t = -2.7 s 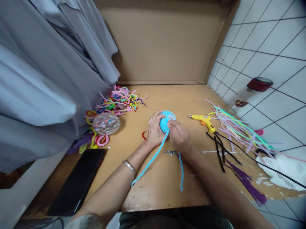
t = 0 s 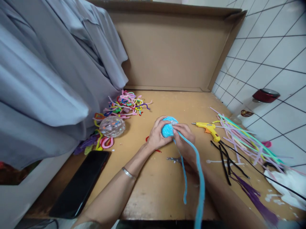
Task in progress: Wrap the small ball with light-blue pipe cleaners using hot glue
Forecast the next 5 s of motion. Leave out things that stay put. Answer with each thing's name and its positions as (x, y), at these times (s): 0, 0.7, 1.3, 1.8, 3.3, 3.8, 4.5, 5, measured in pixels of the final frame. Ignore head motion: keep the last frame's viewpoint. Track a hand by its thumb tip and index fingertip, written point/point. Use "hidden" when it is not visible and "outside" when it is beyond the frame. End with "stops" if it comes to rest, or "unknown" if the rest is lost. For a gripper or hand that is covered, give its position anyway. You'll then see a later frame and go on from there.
light-blue pipe cleaner: (199, 167) (216, 146) (205, 137) (219, 133) (182, 166) (196, 164) (191, 163) (188, 165)
left hand: (172, 136)/(170, 124) (170, 137)/(170, 123) (168, 126)/(170, 125) (168, 126)/(170, 125) (168, 127)/(170, 124) (167, 131)/(171, 124) stops
right hand: (175, 131)/(171, 129) (173, 129)/(174, 130) (172, 130)/(174, 132) (174, 130)/(178, 132) (171, 129)/(168, 122) (171, 129)/(171, 121) (173, 130)/(170, 131) (173, 129)/(171, 131)

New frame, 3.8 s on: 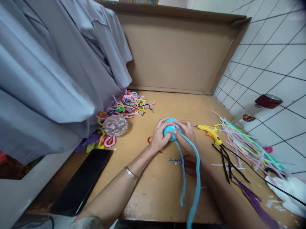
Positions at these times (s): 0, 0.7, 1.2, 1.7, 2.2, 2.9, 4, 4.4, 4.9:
light-blue pipe cleaner: (198, 167) (193, 165) (190, 167) (190, 167) (208, 170) (196, 167) (195, 169) (195, 167) (193, 167)
right hand: (174, 131)/(174, 123) (176, 131)/(173, 132) stops

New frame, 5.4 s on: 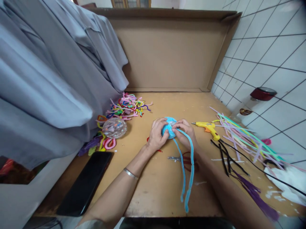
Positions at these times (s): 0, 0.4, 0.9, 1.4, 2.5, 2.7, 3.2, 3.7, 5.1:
light-blue pipe cleaner: (193, 162) (192, 161) (193, 161) (193, 162) (194, 161) (205, 161) (201, 160) (206, 158) (185, 161)
left hand: (168, 129)/(169, 125) (168, 129)/(170, 125) (168, 129)/(171, 124) (168, 129)/(169, 124) (168, 129)/(171, 123) (167, 129)/(171, 122) (177, 138)/(172, 122) (173, 137)/(170, 120) (174, 135)/(171, 122)

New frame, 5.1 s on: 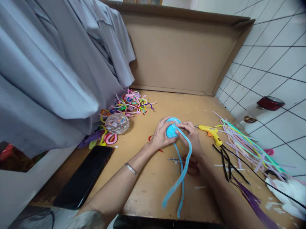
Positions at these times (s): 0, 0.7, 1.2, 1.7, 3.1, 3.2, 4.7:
light-blue pipe cleaner: (186, 164) (150, 144) (156, 155) (152, 165) (144, 141) (146, 150) (189, 146)
right hand: (176, 130)/(175, 127) (177, 130)/(175, 128) (182, 126)/(179, 123) (182, 127)/(176, 125) (178, 130)/(176, 123) (176, 132)/(174, 124) (178, 129)/(177, 127)

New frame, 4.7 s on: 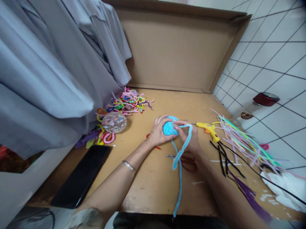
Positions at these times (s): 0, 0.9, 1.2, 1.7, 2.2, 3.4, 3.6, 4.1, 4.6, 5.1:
light-blue pipe cleaner: (186, 142) (202, 156) (156, 135) (160, 98) (161, 100) (164, 89) (167, 91) (167, 96) (148, 97) (149, 100)
yellow hot glue gun: (208, 128) (208, 128) (208, 128) (208, 128) (208, 128) (208, 128) (208, 128) (208, 128) (208, 127) (201, 115)
left hand: (176, 136)/(172, 122) (175, 134)/(173, 121) (176, 135)/(174, 121) (177, 136)/(175, 122) (177, 136)/(174, 121) (177, 137)/(175, 123) (178, 137)/(176, 122) (176, 135)/(173, 121) (173, 131)/(167, 118) (173, 131)/(167, 117)
right hand: (176, 126)/(174, 124) (174, 128)/(172, 125) (175, 128)/(172, 126) (175, 126)/(174, 127) (175, 126)/(174, 128) (177, 124)/(175, 126) (178, 122)/(176, 124) (178, 120)/(175, 121) (204, 129)/(212, 128) (199, 120)/(205, 116)

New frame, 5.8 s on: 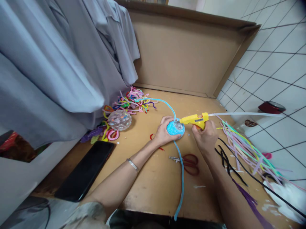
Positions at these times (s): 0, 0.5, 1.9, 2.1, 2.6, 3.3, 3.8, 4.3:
light-blue pipe cleaner: (159, 100) (160, 100) (163, 99) (163, 99) (163, 98) (164, 98) (163, 98) (167, 93)
yellow hot glue gun: (196, 120) (196, 121) (197, 120) (197, 121) (198, 119) (197, 121) (201, 124) (200, 129)
right hand: (196, 125)/(199, 125) (197, 125)/(200, 127) (197, 126)/(201, 128) (197, 126)/(201, 128) (198, 125)/(202, 128) (197, 126)/(200, 127) (201, 128)/(204, 129) (197, 128)/(203, 125)

